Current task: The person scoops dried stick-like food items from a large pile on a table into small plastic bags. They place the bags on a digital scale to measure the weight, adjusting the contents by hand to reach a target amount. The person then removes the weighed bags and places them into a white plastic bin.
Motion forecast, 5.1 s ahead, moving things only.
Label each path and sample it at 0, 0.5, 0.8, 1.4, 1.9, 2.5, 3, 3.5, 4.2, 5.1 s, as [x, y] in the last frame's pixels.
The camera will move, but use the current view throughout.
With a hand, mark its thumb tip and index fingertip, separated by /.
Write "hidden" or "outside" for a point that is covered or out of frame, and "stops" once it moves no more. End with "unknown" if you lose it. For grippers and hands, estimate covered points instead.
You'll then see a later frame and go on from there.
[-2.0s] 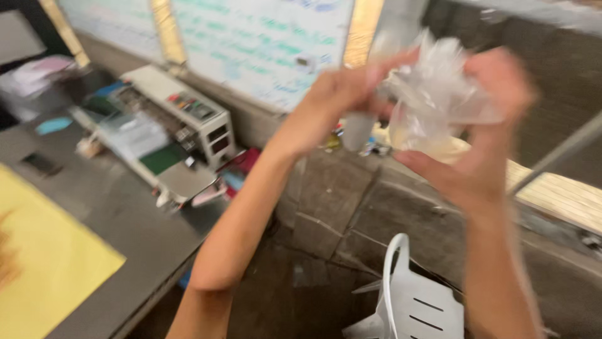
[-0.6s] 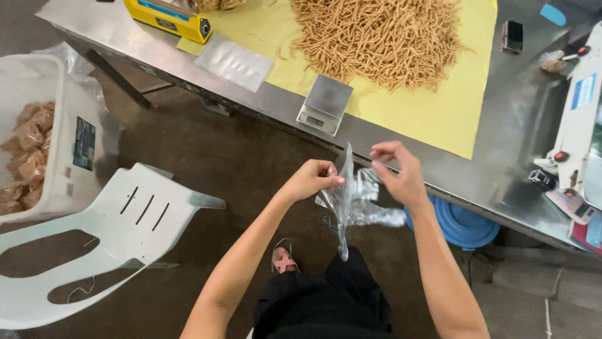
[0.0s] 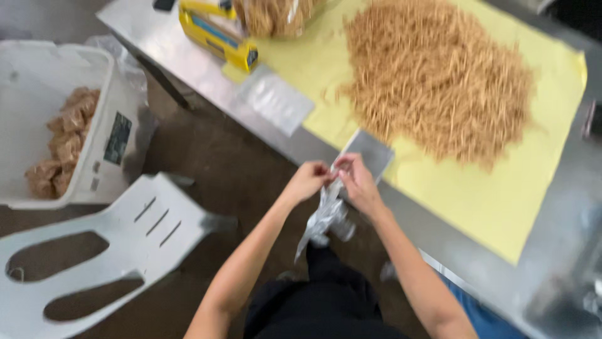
clear disposable plastic glove: [325, 213] [311, 159] [310, 133] [347, 71] [364, 88] hidden hidden hidden hidden hidden
small clear plastic snack bag: hidden hidden hidden hidden hidden [273, 109] [264, 104] [270, 64] [303, 43] [349, 56]
left hand: [333, 175]/[332, 177] [315, 131]/[315, 133] [329, 109]/[328, 110] [359, 94]/[365, 83] [335, 98]/[334, 95] [296, 133]/[293, 130] [274, 128]/[273, 132] [266, 64]/[265, 64] [313, 41]/[304, 35] [360, 73]/[369, 67]
right hand: [342, 174]/[339, 167] [325, 142]/[325, 130] [333, 135]/[333, 130] [343, 98]/[344, 93] [390, 106]/[383, 85] [396, 120]/[386, 109] [371, 132]/[356, 123] [356, 118]/[338, 107] [380, 97]/[374, 95] [410, 65]/[404, 59]

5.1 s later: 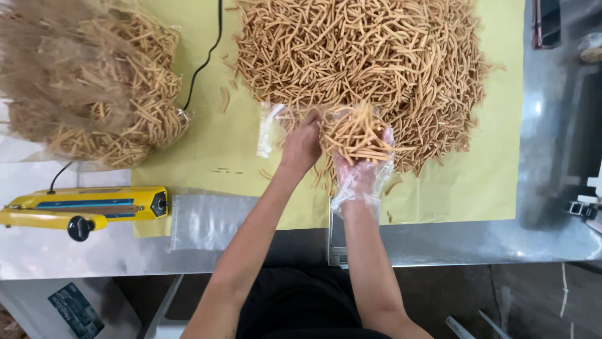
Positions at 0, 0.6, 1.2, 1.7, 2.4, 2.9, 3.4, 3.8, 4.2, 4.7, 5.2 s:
small clear plastic snack bag: [287, 130] [314, 135] [295, 115] [296, 121] [284, 125] [296, 143] [289, 192] [343, 231] [391, 262] [405, 263] [396, 262]
left hand: [314, 140]/[318, 125] [311, 150]/[305, 103] [289, 144]/[284, 94] [288, 145]/[286, 102] [310, 145]/[295, 104] [292, 160]/[281, 123] [282, 203]/[284, 170] [339, 243]/[355, 215] [376, 267]/[396, 241] [392, 273]/[408, 256] [360, 269]/[366, 249]
right hand: [385, 135]/[369, 120] [386, 144]/[361, 116] [297, 140]/[276, 135] [327, 118]/[314, 111] [360, 122]/[359, 109] [375, 103]/[372, 93] [399, 219]/[396, 209] [410, 242]/[408, 233] [442, 266]/[441, 257] [462, 278]/[468, 266] [449, 302]/[438, 290]

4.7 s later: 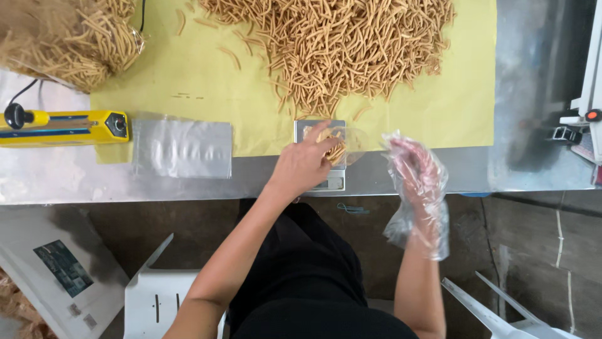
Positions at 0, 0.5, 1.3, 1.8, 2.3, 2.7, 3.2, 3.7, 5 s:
small clear plastic snack bag: [335, 148] [320, 139] [305, 141] [303, 140] [301, 135] [301, 135] [318, 147] [312, 141] [312, 141]
left hand: [323, 160]/[338, 140] [284, 150]/[287, 127] [270, 143]/[276, 121] [260, 145]/[266, 124] [251, 147]/[255, 126] [250, 150]/[254, 130] [296, 142]/[306, 123] [196, 152]/[196, 133] [277, 129]/[285, 109]
right hand: [393, 156]/[397, 141] [361, 157]/[352, 149] [301, 152]/[303, 138] [327, 147]/[325, 136] [366, 43]/[369, 38] [364, 29]/[373, 28] [338, 150]/[339, 136] [281, 117]/[281, 110] [366, 150]/[372, 149]

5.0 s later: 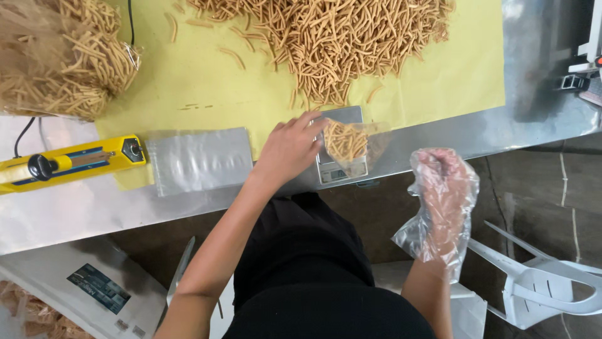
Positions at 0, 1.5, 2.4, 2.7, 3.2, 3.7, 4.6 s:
small clear plastic snack bag: [348, 141] [94, 99] [103, 105] stops
small clear plastic snack bag: hidden hidden [207, 159] [203, 160] [179, 120] [221, 54] [251, 54]
left hand: [319, 145]/[326, 123] [57, 73]/[54, 58] [246, 168]/[247, 168] [233, 169]/[231, 169] [170, 112]/[167, 109] [220, 48]/[212, 43] [277, 71]/[279, 48]
right hand: [418, 157]/[423, 154] [346, 139]/[354, 131] [320, 128]/[327, 121] [313, 105]/[312, 108] [367, 96]/[346, 106] [326, 66]/[311, 65] [343, 43]/[327, 29]

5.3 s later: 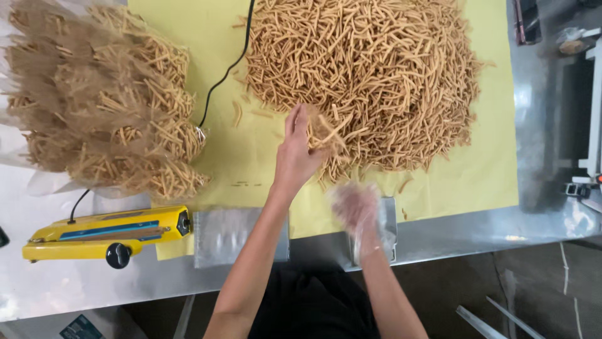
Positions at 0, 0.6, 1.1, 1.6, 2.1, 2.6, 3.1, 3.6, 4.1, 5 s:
small clear plastic snack bag: [320, 134] [306, 135] [316, 144] [327, 145] [323, 164] [307, 162] [324, 181] [405, 231] [391, 218] [385, 211]
left hand: [321, 149]/[304, 106] [312, 148]/[299, 104] [315, 156]/[313, 111] [334, 157]/[328, 117] [320, 178]/[313, 142] [303, 164]/[321, 140] [326, 202]/[338, 174] [413, 261]/[428, 231] [421, 254]/[432, 229] [382, 245]/[387, 227]
right hand: [371, 184]/[344, 183] [330, 130]/[308, 118] [398, 125]/[379, 107] [370, 136]/[370, 121] [422, 183]/[406, 152] [393, 223]/[385, 214] [411, 242]/[406, 238] [432, 238]/[429, 233] [411, 184]/[410, 172] [395, 205]/[399, 198]

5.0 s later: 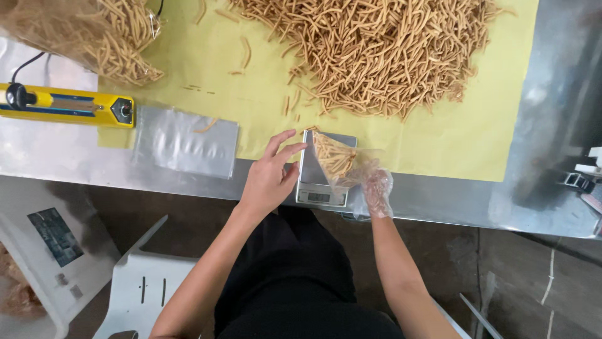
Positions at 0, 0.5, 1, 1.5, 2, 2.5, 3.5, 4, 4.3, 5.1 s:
left hand: [297, 167]/[304, 146] [264, 150]/[272, 133] [218, 128]/[223, 108] [146, 135]/[145, 113] [145, 134]/[144, 112] [139, 145]/[138, 125] [210, 152]/[215, 133] [243, 153]/[252, 136] [223, 147]/[229, 128] [242, 145]/[253, 123]
right hand: [363, 167]/[369, 161] [390, 172]/[389, 172] [355, 153]/[358, 152] [292, 105]/[300, 109] [275, 69]/[278, 69] [244, 87]/[247, 73] [239, 142]/[241, 137] [377, 169]/[379, 168] [366, 151]/[372, 151] [227, 146]/[230, 142]

